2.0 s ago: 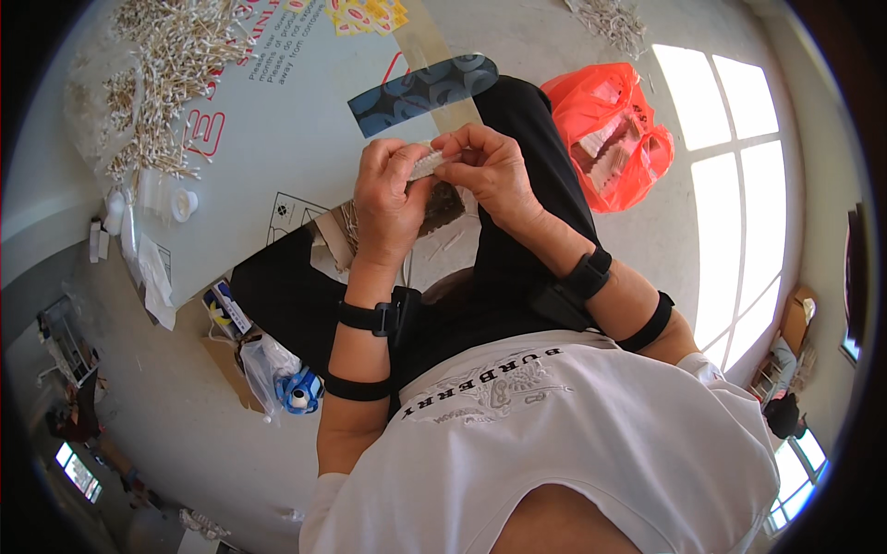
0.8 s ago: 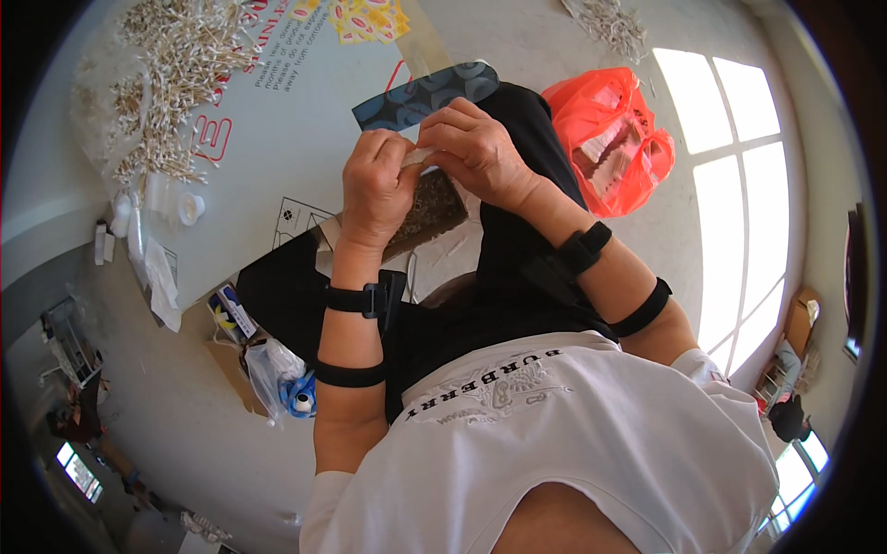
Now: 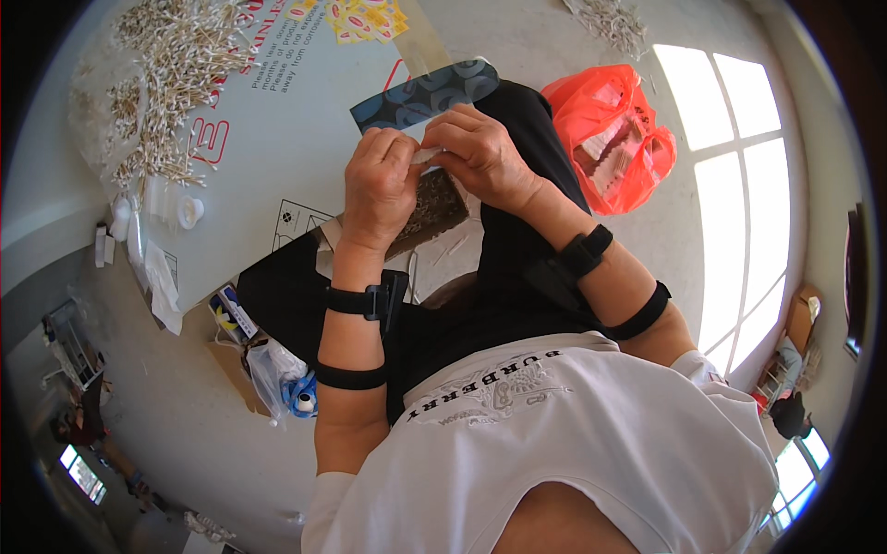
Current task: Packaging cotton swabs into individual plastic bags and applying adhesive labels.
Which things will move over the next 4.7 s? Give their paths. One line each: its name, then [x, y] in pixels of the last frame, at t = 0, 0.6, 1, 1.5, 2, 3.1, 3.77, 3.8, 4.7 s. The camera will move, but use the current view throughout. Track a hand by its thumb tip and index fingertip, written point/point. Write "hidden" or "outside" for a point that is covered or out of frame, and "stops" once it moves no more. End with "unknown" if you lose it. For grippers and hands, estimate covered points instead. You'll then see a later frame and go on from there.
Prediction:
clear packet of cotton swabs with yellow label: [424, 155] [414, 141] [414, 156] [418, 177] [418, 186] [418, 185] [422, 195] [419, 194] [421, 254]
left hand: [418, 158]/[414, 148] [435, 188]/[436, 170] [443, 172]/[391, 126] [451, 181]/[422, 154] [467, 193]/[441, 153] [401, 202]/[412, 156] [406, 210]/[413, 173] [404, 209]/[412, 171] [410, 270]/[410, 249]
right hand: [437, 160]/[433, 144] [433, 141]/[420, 149] [429, 170]/[413, 141] [428, 179]/[411, 148] [431, 188]/[410, 153] [438, 185]/[417, 155] [435, 201]/[423, 172] [434, 201]/[421, 172] [443, 268]/[427, 227]

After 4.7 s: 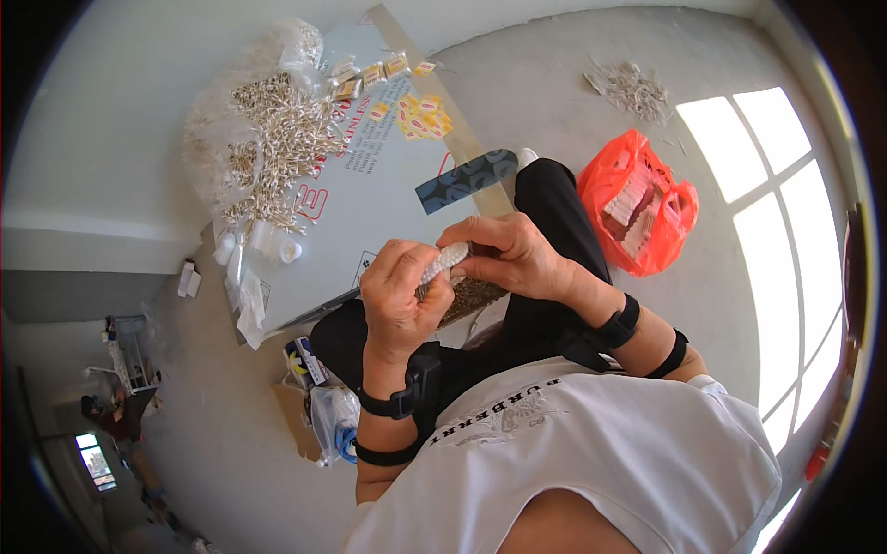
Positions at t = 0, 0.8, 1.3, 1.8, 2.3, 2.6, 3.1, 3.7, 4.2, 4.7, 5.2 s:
clear packet of cotton swabs with yellow label: [443, 262] [413, 298] [402, 290] [421, 280] [428, 278] [420, 277] [413, 271] [416, 273] [409, 264] [396, 252] [406, 245]
left hand: [438, 274]/[435, 254] [411, 304]/[395, 293] [402, 288]/[386, 269] [423, 277]/[408, 251] [427, 278]/[415, 251] [422, 277]/[411, 252] [423, 277]/[412, 247] [421, 274]/[406, 245] [411, 265]/[400, 239] [392, 259]/[392, 224] [400, 248]/[394, 218]
right hand: [459, 274]/[447, 245] [432, 308]/[410, 280] [413, 301]/[397, 276] [421, 304]/[412, 278] [417, 314]/[405, 278] [410, 312]/[399, 276] [422, 297]/[409, 263] [433, 290]/[414, 270] [429, 295]/[411, 258] [418, 292]/[406, 249] [416, 267]/[417, 236]

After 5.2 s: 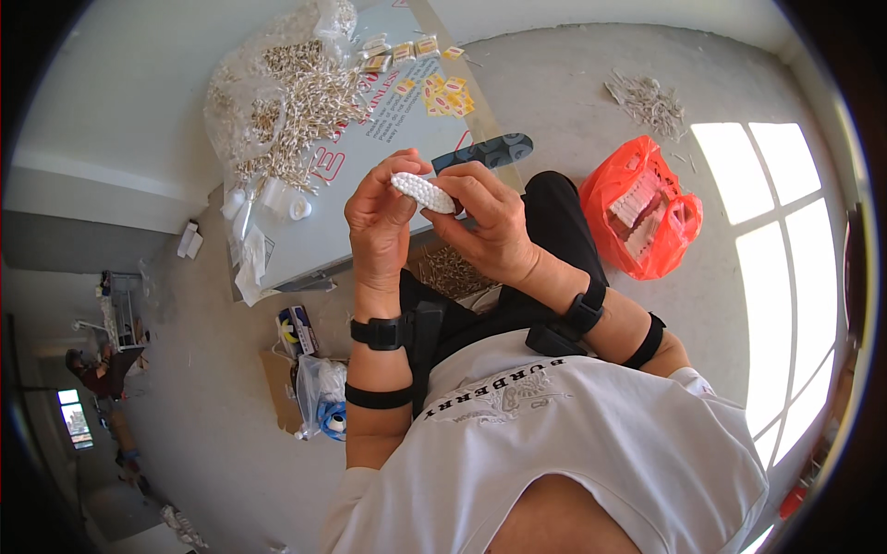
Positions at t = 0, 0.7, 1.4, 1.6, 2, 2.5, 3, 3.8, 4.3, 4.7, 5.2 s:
clear packet of cotton swabs with yellow label: [423, 193] [411, 194] [404, 189] [401, 187] [410, 187] [426, 173] [435, 168] [429, 193] [458, 222] [456, 199] [453, 186]
left hand: [417, 193]/[415, 165] [398, 195]/[415, 179] [393, 195]/[406, 165] [388, 185]/[403, 162] [401, 181]/[413, 165] [384, 146]/[389, 136] [436, 179]/[419, 188] [414, 186]/[405, 193] [420, 186]/[418, 202] [428, 177]/[421, 195] [422, 183]/[424, 197]
right hand: [429, 216]/[434, 185] [425, 214]/[423, 192] [413, 213]/[416, 193] [411, 206]/[409, 191] [413, 211]/[416, 196] [441, 177]/[439, 173] [458, 173]/[442, 171] [458, 172]/[452, 137] [440, 175]/[442, 177] [442, 168]/[448, 173] [465, 160]/[465, 169]

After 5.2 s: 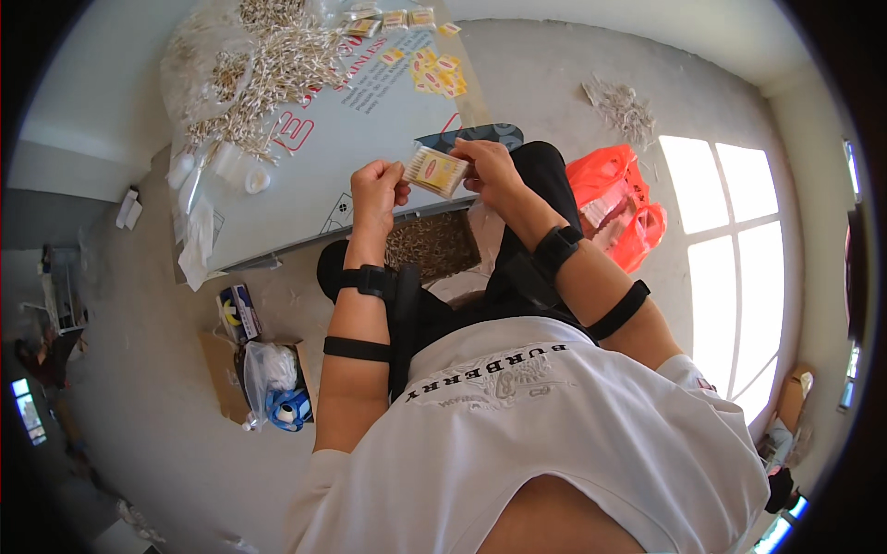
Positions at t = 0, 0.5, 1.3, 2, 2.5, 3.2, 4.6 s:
left hand: [402, 164]/[403, 179] [439, 208]/[426, 161] [429, 166]/[401, 129] [467, 161]/[449, 123] [432, 131]/[415, 107] [429, 156]/[414, 125] [428, 189]/[434, 167]
right hand: [453, 145]/[451, 154] [481, 164]/[478, 169] [483, 167]/[480, 170] [486, 167]/[482, 171] [480, 174]/[481, 189] [452, 200]/[447, 207] [443, 196]/[439, 201]

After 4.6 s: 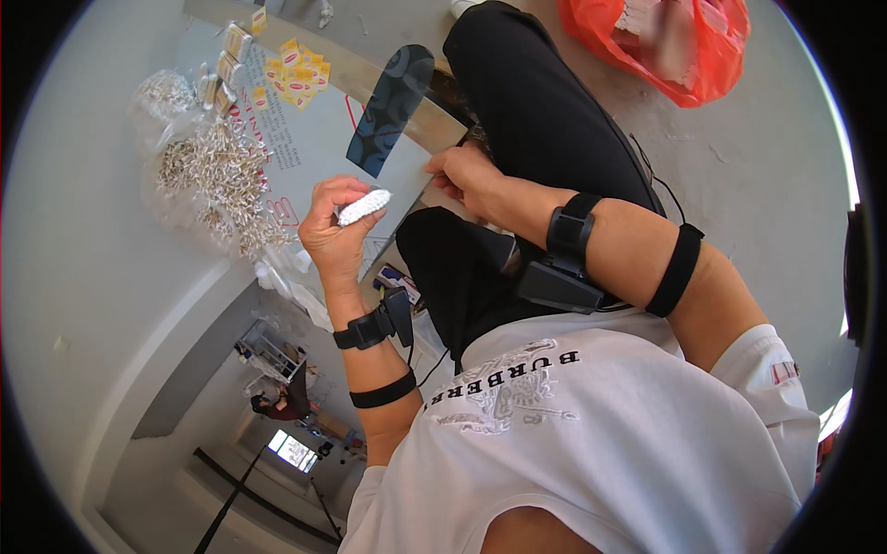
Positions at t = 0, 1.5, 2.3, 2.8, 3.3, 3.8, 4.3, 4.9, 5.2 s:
clear packet of cotton swabs with yellow label: [363, 208] [341, 166] hidden hidden [362, 162] [261, 91] [253, 82] stops
left hand: [385, 209]/[363, 198] [349, 168]/[345, 152] [345, 115]/[305, 105] [380, 113]/[329, 102] [382, 180]/[345, 156] [275, 120]/[245, 100] [265, 101]/[254, 81] [266, 87]/[250, 94] [271, 96]/[246, 85]
right hand: [424, 164]/[428, 168] [433, 164]/[434, 168] [434, 167]/[441, 168] [447, 174]/[451, 175] [421, 206]/[431, 216] [409, 201]/[417, 210] [393, 193]/[403, 204] [381, 133]/[388, 148] [381, 130]/[389, 144]

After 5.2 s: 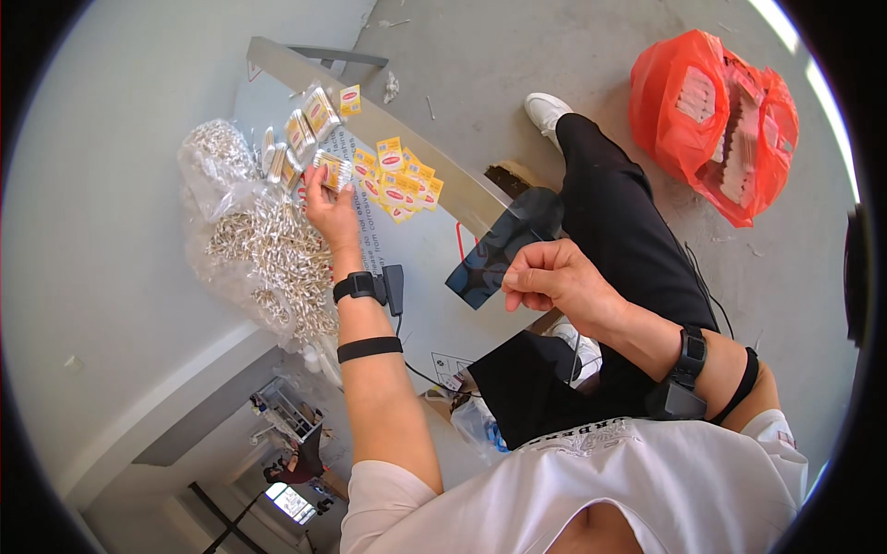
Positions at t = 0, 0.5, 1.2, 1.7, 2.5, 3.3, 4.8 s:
clear packet of cotton swabs with yellow label: [333, 170] [317, 160] [319, 162] [321, 164] [320, 164] hidden [316, 158]
clear packet of cotton swabs with yellow label: [320, 111] [320, 111] [329, 131] [330, 134] [330, 134] [331, 123] [325, 127]
clear packet of cotton swabs with yellow label: [299, 133] [290, 121] stops
left hand: [347, 184]/[320, 166] [330, 171]/[305, 151] [341, 144]/[308, 111] [333, 179]/[298, 160] [348, 177]/[310, 161] [351, 136]/[308, 116] [477, 289]/[433, 277]

